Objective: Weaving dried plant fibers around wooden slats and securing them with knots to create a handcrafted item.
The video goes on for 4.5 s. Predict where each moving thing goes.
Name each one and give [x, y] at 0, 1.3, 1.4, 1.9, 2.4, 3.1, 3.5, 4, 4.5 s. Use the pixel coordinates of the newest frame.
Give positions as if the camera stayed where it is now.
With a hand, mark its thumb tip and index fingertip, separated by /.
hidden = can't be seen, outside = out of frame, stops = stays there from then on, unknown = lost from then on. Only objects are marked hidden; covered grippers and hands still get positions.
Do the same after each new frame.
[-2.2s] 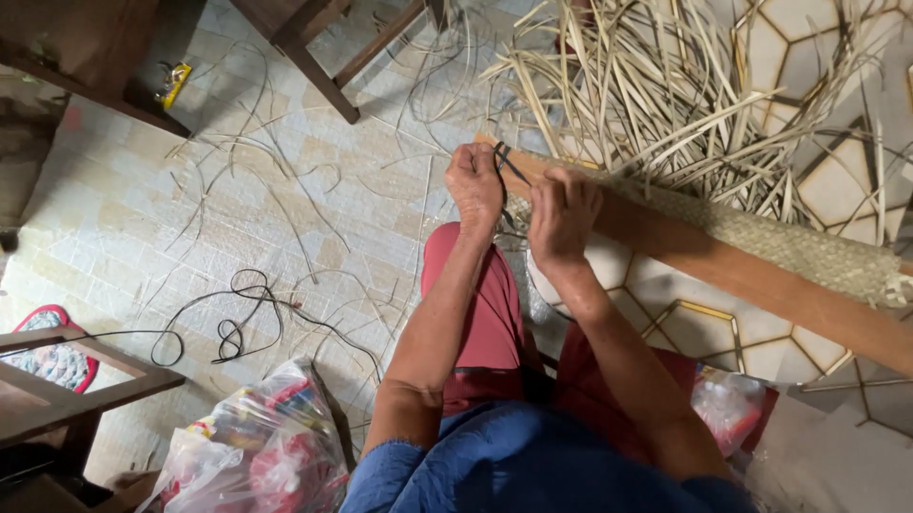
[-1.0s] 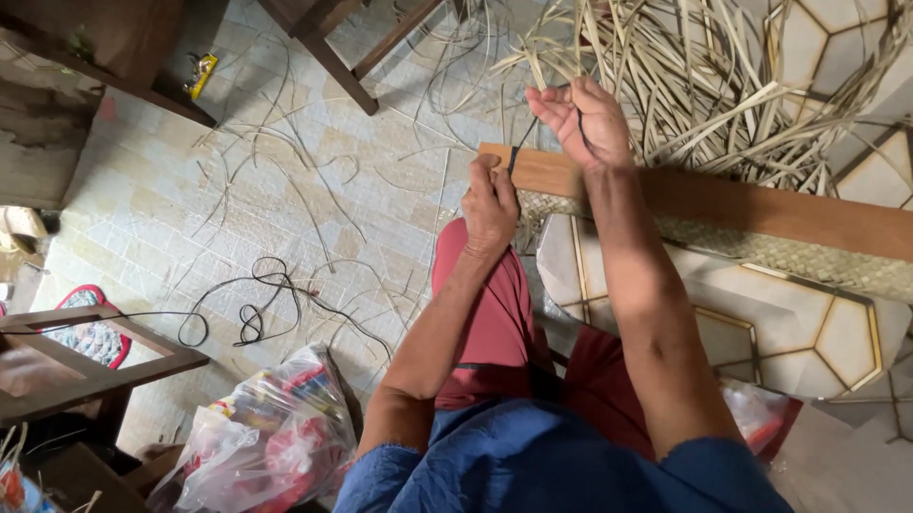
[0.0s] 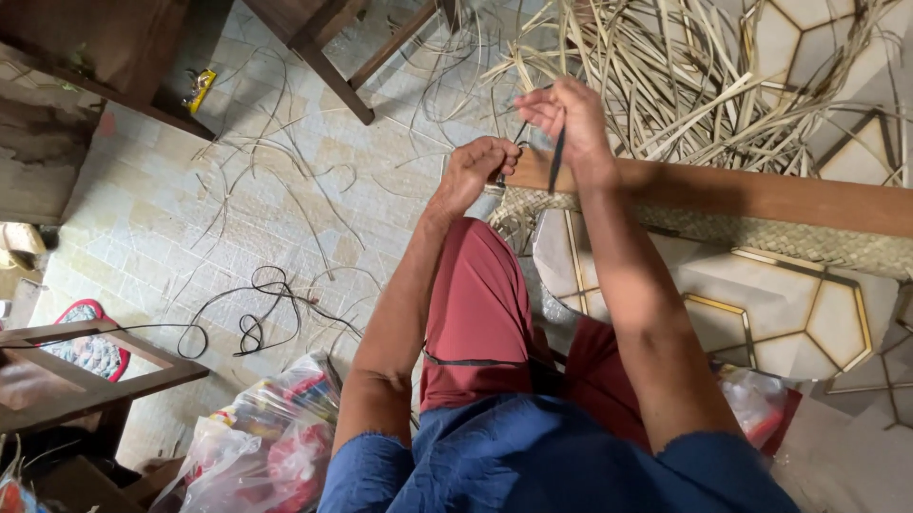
black tying cord: [525, 131] [493, 139] [492, 139] [498, 141] [500, 155] [495, 142] [499, 141] [502, 151] [503, 166]
left hand: [502, 153]/[517, 150] [489, 142]/[496, 148] [486, 141]/[491, 148] [498, 155]/[492, 148] [509, 155]/[494, 143] [496, 146]/[490, 146] [497, 154]/[501, 128] [506, 161]/[499, 169] [501, 162]/[487, 168]
right hand: [554, 81]/[545, 90] [501, 148]/[499, 131] [499, 156]/[498, 142] [498, 152]/[505, 147] [505, 150]/[503, 143] [498, 152]/[499, 145] [499, 153]/[502, 150] stops

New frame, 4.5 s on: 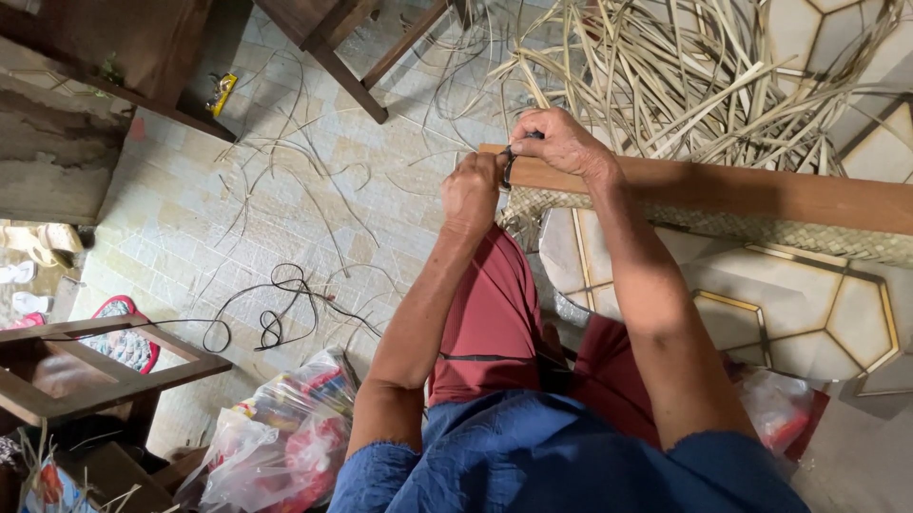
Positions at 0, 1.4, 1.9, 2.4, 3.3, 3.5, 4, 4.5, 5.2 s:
long wooden slat: [706, 187] [744, 192] [743, 195] [723, 189] [723, 200] [733, 206] [831, 270] [874, 276] [859, 252]
woven fiber mat with loose strands: [699, 215] [710, 214] [705, 210] [736, 208] [764, 212] [777, 219] [893, 253] outside [901, 278]
black tying cord: [508, 164] [509, 159] [515, 156] [530, 156] [546, 163] [556, 167] [633, 214] [665, 227] [637, 221]
left hand: [506, 160]/[492, 166] [506, 142]/[500, 142] [612, 172]/[612, 152] [667, 214]/[670, 153] [674, 218]/[671, 161] [674, 221]/[675, 164] outside outside outside
right hand: [508, 148]/[513, 147] [710, 154]/[715, 170] [707, 153]/[707, 168] [840, 233]/[889, 218] outside outside outside outside outside

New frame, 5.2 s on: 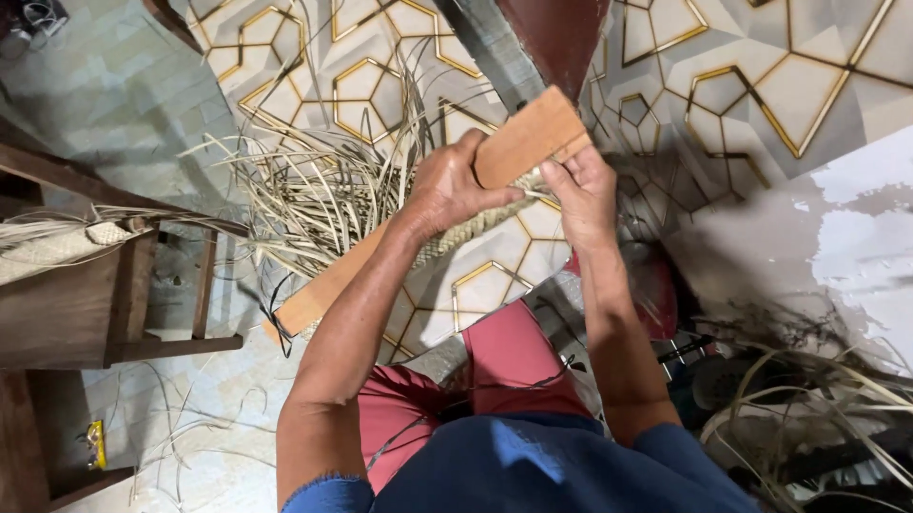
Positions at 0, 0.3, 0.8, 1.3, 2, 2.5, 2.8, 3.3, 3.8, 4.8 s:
long wooden slat: [421, 218] [413, 206] [425, 222] [423, 228] [420, 231] [419, 235] [421, 232] [414, 227] [424, 244] [434, 278]
long wooden slat: [435, 232] [429, 234] [431, 234] [429, 236] [428, 239] [427, 240] [427, 241] [420, 237] [423, 246] [430, 263]
woven fiber mat with loose strands: [414, 228] [429, 234] [420, 241] [417, 239] [412, 240] [406, 239] [414, 242] [410, 240] [401, 243] [394, 269]
black tying cord: [277, 319] [271, 320] [274, 315] [275, 321] [271, 328] [266, 330] [267, 318] [272, 328] [270, 330] [259, 346]
left hand: [524, 204]/[492, 154] [513, 185]/[483, 140] [529, 211]/[513, 153] [527, 212]/[505, 157] [520, 215]/[503, 152] [523, 211]/[501, 157] [522, 215]/[506, 164] [508, 207]/[492, 156] [530, 233]/[504, 163] [492, 278]/[502, 217]
right hand: [542, 163]/[555, 131] [552, 173]/[578, 176] [554, 167]/[577, 175] [555, 183]/[567, 173] [557, 178]/[557, 176] [571, 187]/[568, 178] [557, 209]/[564, 202] [659, 156]/[641, 139] [626, 151]/[571, 121] [573, 232]/[598, 191]

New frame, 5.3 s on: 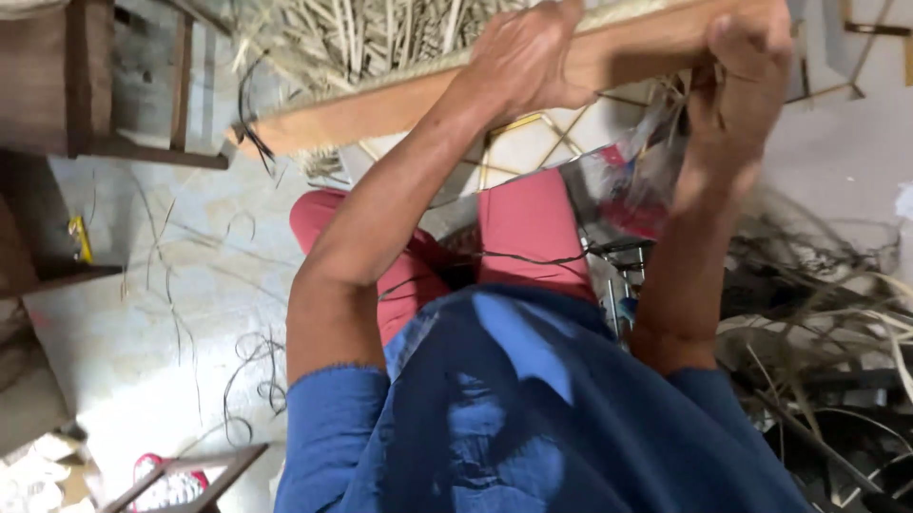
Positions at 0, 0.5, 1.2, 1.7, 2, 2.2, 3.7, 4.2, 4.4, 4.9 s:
long wooden slat: [502, 83] [505, 87] [445, 87] [457, 116] [457, 109] [453, 106] [458, 70] [460, 74] [449, 88] [460, 113]
woven fiber mat with loose strands: [442, 68] [502, 114] [426, 67] [441, 87] [425, 85] [428, 81] [443, 70] [442, 85] [420, 101] [423, 91]
black tying cord: [248, 131] [241, 109] [233, 86] [229, 123] [231, 135] [232, 135] [244, 117] [240, 128] [225, 137] [236, 164]
black tying cord: [485, 255] [485, 255] [484, 240] [462, 1] [489, 5] [492, 10] outside outside outside [482, 37]
right hand: [716, 23]/[739, 21] [669, 91]/[667, 68] [660, 72]/[687, 46] [638, 105]/[693, 51] [645, 95]/[693, 34] [648, 73]/[695, 19] outside [660, 54]/[662, 2] [644, 70]/[645, 24] [661, 64]/[698, 27]

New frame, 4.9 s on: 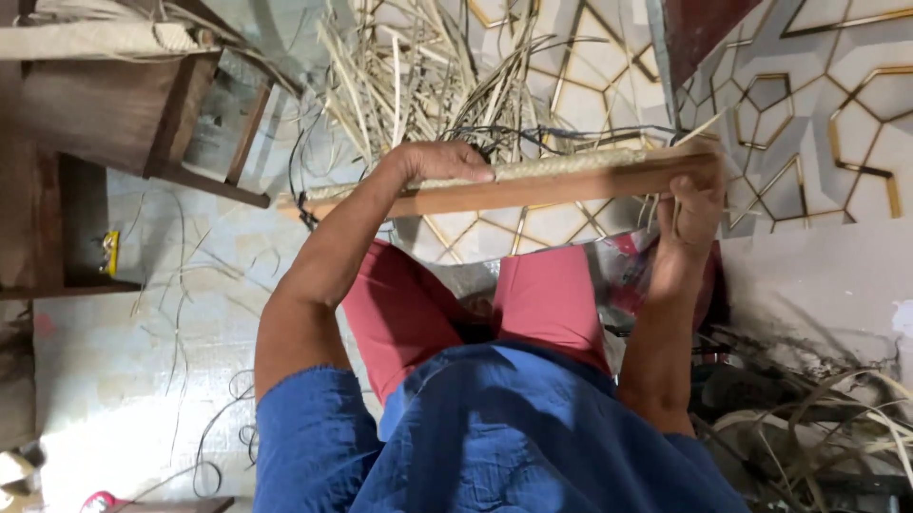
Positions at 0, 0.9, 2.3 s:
long wooden slat: [499, 192] [495, 190] [505, 174]
woven fiber mat with loose strands: [471, 171] [479, 165] [490, 167]
black tying cord: [302, 208] [321, 205] [344, 202]
black tying cord: [521, 135] [572, 121] [657, 128]
left hand: [495, 174]/[489, 180] [624, 209]/[647, 140] [639, 176]/[662, 124]
right hand: [674, 175]/[705, 152] [633, 178]/[681, 139] [639, 250]/[635, 248]

